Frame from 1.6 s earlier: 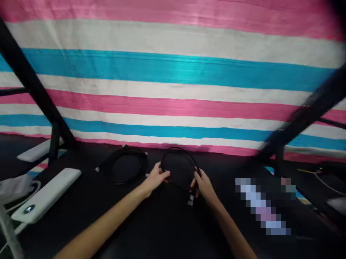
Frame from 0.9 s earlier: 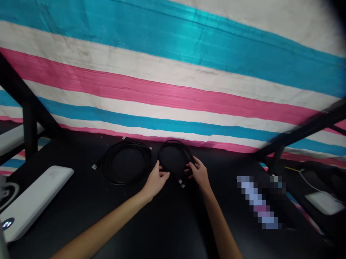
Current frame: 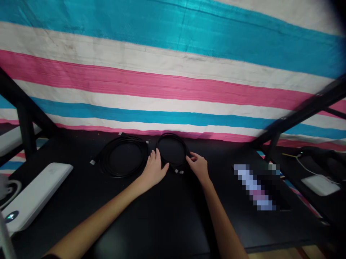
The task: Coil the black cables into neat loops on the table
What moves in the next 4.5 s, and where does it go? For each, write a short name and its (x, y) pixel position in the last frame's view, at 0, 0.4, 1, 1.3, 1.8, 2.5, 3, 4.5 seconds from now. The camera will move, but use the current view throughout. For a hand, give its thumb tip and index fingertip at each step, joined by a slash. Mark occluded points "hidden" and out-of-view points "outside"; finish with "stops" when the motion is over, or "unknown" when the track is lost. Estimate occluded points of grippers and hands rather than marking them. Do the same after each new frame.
black coiled cable: (172, 151) (173, 153) (177, 154) (178, 154) (178, 159) (180, 157) (183, 158) (173, 158)
left hand: (167, 164)/(157, 150) (165, 161)/(159, 150) (165, 138)/(163, 138) (165, 138)/(165, 139) (143, 169)/(137, 162) (171, 172)/(176, 163) (175, 157)/(176, 150) (152, 155)/(147, 149)
right hand: (188, 156)/(190, 153) (188, 160)/(190, 158) (188, 157)/(190, 154) (190, 158)/(190, 153) (174, 166)/(174, 156) (185, 158)/(186, 148) (188, 161)/(185, 157) (169, 175)/(166, 171)

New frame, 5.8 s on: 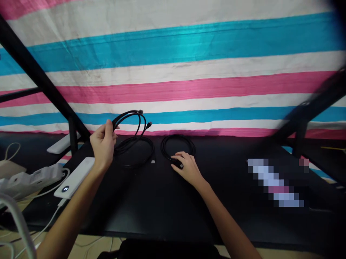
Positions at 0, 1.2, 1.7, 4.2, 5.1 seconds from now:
black coiled cable: hidden (159, 146) (144, 135) (194, 113) (186, 112)
right hand: (174, 165)/(172, 158) (171, 167)/(165, 162) (168, 167)/(169, 166) (340, 104)/(328, 112) (319, 98)/(320, 112)

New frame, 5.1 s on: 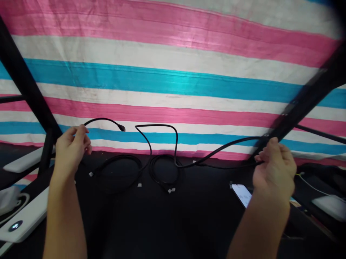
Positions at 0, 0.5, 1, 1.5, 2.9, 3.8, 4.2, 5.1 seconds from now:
black coiled cable: (176, 140) (183, 146) (183, 148) (185, 149) (189, 146) (190, 161) (181, 170) (203, 145)
left hand: (86, 125)/(88, 133) (110, 128)/(109, 138) (129, 146)/(122, 152) (112, 140)/(109, 145) (168, 153)/(164, 155) (156, 138)/(157, 147) (175, 148)/(177, 160) (167, 159)/(157, 150)
right hand: (271, 139)/(274, 148) (260, 136)/(262, 143) (244, 131)/(245, 132) (280, 142)/(289, 146) (248, 133)/(253, 141) (258, 148)/(267, 142) (193, 142)/(188, 139) (236, 129)/(227, 140)

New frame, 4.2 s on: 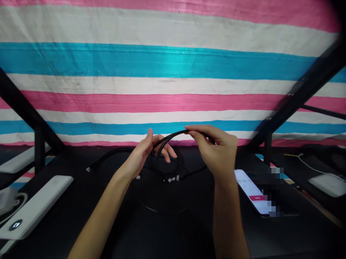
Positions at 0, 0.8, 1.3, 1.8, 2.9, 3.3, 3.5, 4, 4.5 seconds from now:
black coiled cable: (176, 162) (200, 133) (216, 130) (172, 150) (160, 158) (170, 148) (172, 143) (184, 141) (173, 142)
left hand: (168, 139)/(171, 151) (163, 151)/(152, 141) (154, 145)/(159, 137) (137, 126)/(141, 132) (165, 151)/(168, 153) (158, 142)/(159, 136) (157, 142)/(158, 139) (164, 136)/(172, 145) (140, 122)/(148, 129)
right hand: (188, 130)/(183, 128) (238, 112)/(227, 126) (291, 117)/(255, 131) unknown

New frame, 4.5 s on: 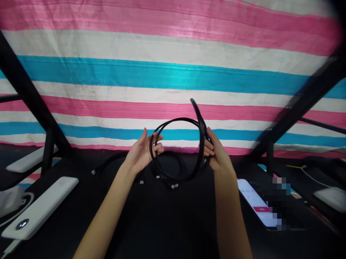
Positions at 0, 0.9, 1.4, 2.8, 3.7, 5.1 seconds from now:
black coiled cable: (180, 147) (179, 155) (170, 146) (166, 147) (168, 143) (169, 158)
left hand: (150, 128)/(157, 135) (157, 134)/(160, 128) (145, 128)/(142, 136) (150, 130)/(147, 139) (153, 130)/(138, 141) (162, 140)/(170, 143)
right hand: (204, 128)/(207, 138) (211, 140)/(189, 133) (198, 139)/(188, 131) (179, 142)/(174, 140) (189, 131)/(187, 119) (175, 143)/(170, 135)

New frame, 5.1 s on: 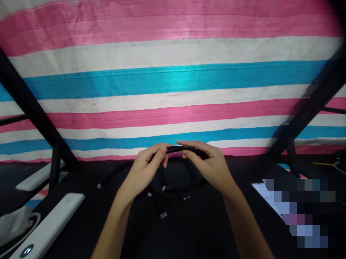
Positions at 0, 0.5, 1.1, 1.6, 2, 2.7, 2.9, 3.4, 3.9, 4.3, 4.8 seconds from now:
black coiled cable: (177, 169) (176, 168) (154, 143) (167, 145) (178, 153) (173, 151) (171, 148) (168, 147) (177, 171) (174, 164) (166, 152)
left hand: (167, 149)/(176, 152) (177, 157)/(180, 158) (118, 134)/(115, 162) (131, 131)/(133, 153) (167, 147)/(160, 149) (148, 141)/(151, 138) (142, 138)/(149, 134) (140, 131)/(146, 138) (165, 156)/(163, 161) (157, 154)/(158, 153) (146, 147)/(146, 151)
right hand: (182, 151)/(176, 143) (183, 151)/(175, 146) (178, 151)/(177, 138) (188, 140)/(176, 139) (200, 141)/(197, 135) (199, 142)/(196, 133) (197, 142)/(193, 136) (191, 138)/(186, 136) (186, 161)/(187, 161) (184, 154)/(184, 155) (177, 157)/(177, 156)

